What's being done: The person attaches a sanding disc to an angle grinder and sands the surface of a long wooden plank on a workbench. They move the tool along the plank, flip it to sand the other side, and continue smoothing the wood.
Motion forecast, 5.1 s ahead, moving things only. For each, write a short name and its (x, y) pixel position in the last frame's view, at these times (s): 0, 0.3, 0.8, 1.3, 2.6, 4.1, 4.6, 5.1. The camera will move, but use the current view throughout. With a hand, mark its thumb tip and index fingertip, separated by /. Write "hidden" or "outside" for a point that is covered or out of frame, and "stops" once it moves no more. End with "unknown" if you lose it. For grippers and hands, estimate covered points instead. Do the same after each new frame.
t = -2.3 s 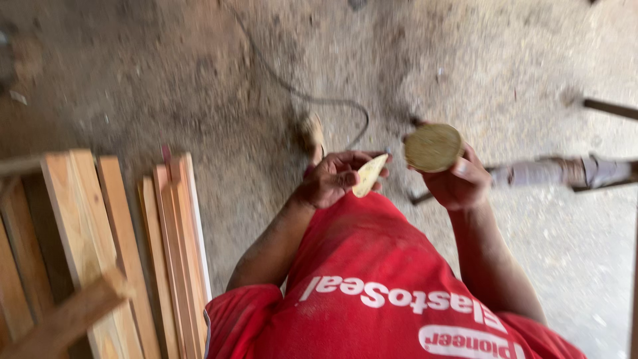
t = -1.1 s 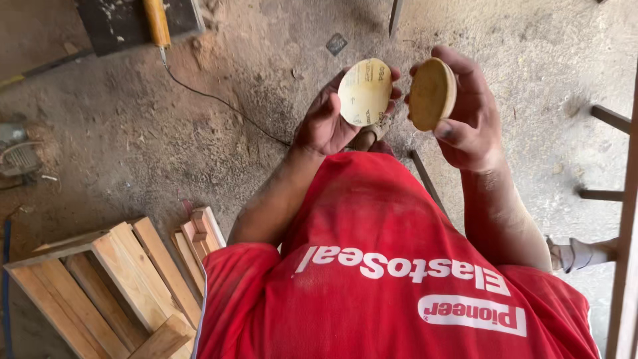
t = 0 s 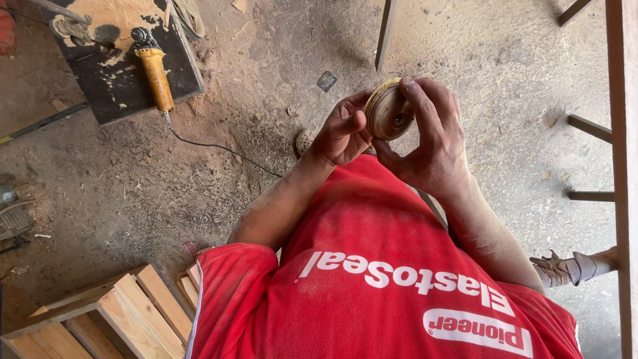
pale yellow sandpaper disc: (377, 104) (379, 100) (384, 99) (386, 101) (410, 94) hidden hidden hidden
round tan backing pad: (391, 111) (394, 108) (398, 106) (399, 109) (413, 116) (141, 82) (230, 32) (419, 19)
yellow angle grinder: (155, 72) (155, 72) (155, 72) (155, 72) (155, 72) (156, 65) (255, 28) (477, 13)
left hand: (359, 114)/(387, 92) (361, 112)/(388, 89) (367, 112)/(395, 89) (370, 116)/(396, 95) (400, 127)/(409, 112) (170, 84)/(147, 81) (256, 64)/(238, 25) (417, 27)/outside
right hand: (380, 137)/(405, 82) (382, 132)/(408, 77) (386, 130)/(415, 77) (386, 130)/(417, 78) (443, 117)/(447, 95) (310, 108)/(314, 98) (244, 40)/(243, 27) (477, 20)/(460, 3)

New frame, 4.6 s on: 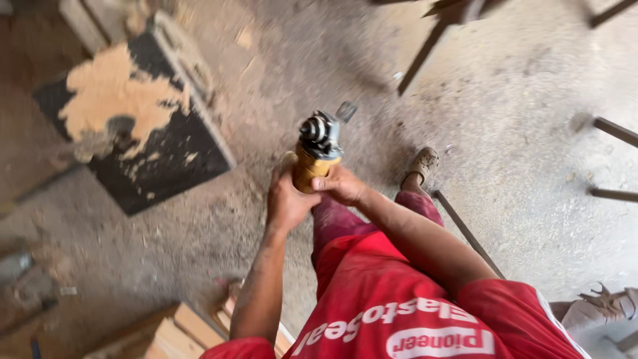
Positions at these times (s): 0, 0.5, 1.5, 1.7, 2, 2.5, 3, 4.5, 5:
round tan backing pad: (287, 162) (524, 173) outside outside outside outside outside outside outside
yellow angle grinder: (316, 158) outside outside outside outside outside outside outside outside
left hand: (319, 192)/(294, 153) (524, 185)/(503, 151) outside outside outside outside outside outside outside
right hand: (312, 182)/(297, 149) (576, 150)/(547, 119) outside outside outside outside outside outside outside

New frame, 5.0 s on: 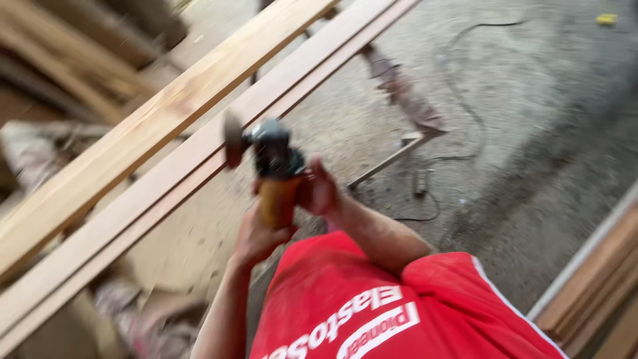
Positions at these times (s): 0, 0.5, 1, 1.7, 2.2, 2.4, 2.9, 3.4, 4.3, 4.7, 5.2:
round tan backing pad: (233, 139) (274, 139) (261, 152) (223, 185) (200, 188) (225, 202) (230, 196) (261, 99) (255, 83) (252, 86) (320, 48)
yellow angle grinder: (276, 177) (303, 179) (296, 190) (279, 201) (262, 207) (264, 223) (273, 208) (293, 125) (291, 100) (285, 102) (343, 70)
long pale pink plank with stepped edge: (219, 145) (219, 145) (219, 145) (219, 145) (219, 145) (219, 145) (219, 145) (219, 145) (219, 145) (219, 145) (241, 130)
left hand: (295, 227)/(282, 202) (305, 223)/(289, 177) (263, 168)/(240, 136) (228, 195)/(203, 167) (216, 201)/(194, 181) (135, 250)/(138, 190) (173, 190)/(189, 146) (320, 172)/(300, 165) (332, 148)/(328, 121) (335, 151)/(321, 121) (184, 193)/(200, 190)
right hand: (316, 160)/(261, 161) (335, 151)/(284, 155) (323, 158)/(281, 159) (291, 171)/(258, 177) (275, 167)/(241, 181) (277, 170)/(237, 196) (282, 162)/(251, 185) (306, 97)/(281, 113) (299, 112)/(288, 114) (295, 114)/(286, 116) (344, 74)/(336, 76)

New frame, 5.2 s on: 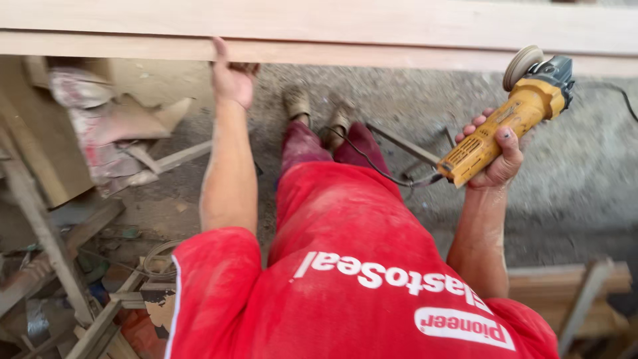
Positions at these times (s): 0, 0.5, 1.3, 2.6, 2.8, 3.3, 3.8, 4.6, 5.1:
round tan backing pad: (522, 68) (576, 68) (455, 57) (399, 68) (288, 112) (147, 175) (103, 179) outside outside
yellow angle grinder: (506, 122) (544, 135) (477, 115) (420, 129) (325, 153) (188, 203) (148, 204) (4, 207) (19, 207)
long pale pink plank with stepped edge: (339, 35) (372, 53) (339, 99) (113, 137) stops
left hand: (217, 42)/(235, 39) (262, 67)/(274, 50) (357, 108)/(363, 101) (330, 167)/(315, 143) (342, 233)/(343, 209) (232, 260)/(220, 249) (205, 254)/(196, 240) outside/(29, 210) (11, 221)/(49, 210)
right hand: (502, 132)/(492, 111) (521, 158)/(521, 124) (483, 141)/(461, 118) (409, 157)/(403, 132) (330, 176)/(320, 152) (195, 228)/(193, 205) (152, 231)/(149, 211) (8, 236)/(15, 221) (20, 232)/(28, 214)

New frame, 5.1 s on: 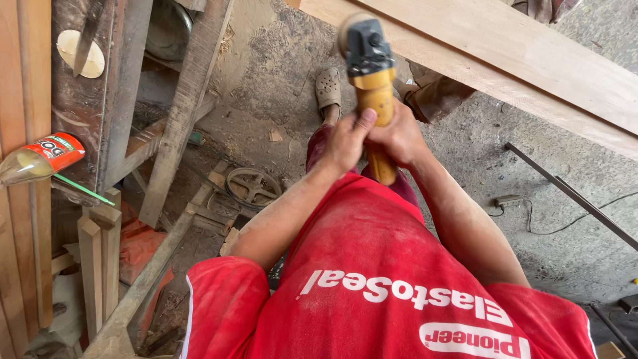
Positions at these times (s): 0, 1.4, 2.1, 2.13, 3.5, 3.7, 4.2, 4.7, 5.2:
round tan backing pad: (357, 34) (311, 5) (316, 18) (312, 14) (505, 102) (481, 82) (593, 142) (577, 133) outside
yellow angle grinder: (373, 95) (328, 74) (331, 84) (328, 79) (486, 152) (463, 135) (580, 188) (552, 180) outside
left hand: (371, 111)/(377, 113) (321, 88)/(335, 93) (325, 96)/(338, 101) (321, 92)/(335, 97) (478, 161)/(466, 160) (458, 148)/(455, 148) (587, 190)/(555, 188) (512, 57)/(508, 4) (497, 65)/outside
right hand: (364, 130)/(367, 108) (317, 109)/(323, 85) (324, 119)/(330, 93) (321, 116)/(328, 91) (477, 180)/(478, 157) (456, 169)/(460, 146) (567, 204)/(568, 189) (539, 202)/(549, 181) (626, 225)/(621, 210)

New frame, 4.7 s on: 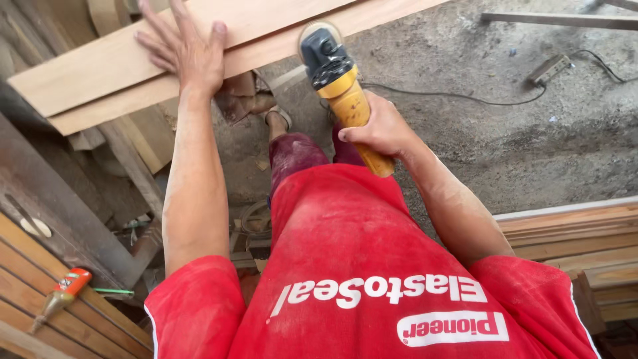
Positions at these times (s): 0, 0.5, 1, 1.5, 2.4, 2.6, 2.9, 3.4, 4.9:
round tan backing pad: (319, 40) outside (414, 1) outside outside (410, 8) outside (293, 51) (420, 4)
yellow angle grinder: (345, 98) (491, 55) (429, 70) (599, 28) (502, 53) (426, 75) (463, 61) (328, 101) (448, 63)
left hand: (222, 21)/outside (230, 32)/outside (226, 28)/outside (231, 24)/outside (229, 30)/outside (231, 30)/outside (232, 27)/(171, 2) (313, 132)/(313, 117) (445, 69)/(440, 75)
right hand: (345, 130)/(349, 99) (474, 85)/(477, 63) (425, 109)/(429, 78) (580, 55)/(574, 34) (481, 79)/(484, 60) (413, 112)/(418, 83) (441, 96)/(446, 78) (327, 138)/(330, 117) (429, 88)/(430, 73)

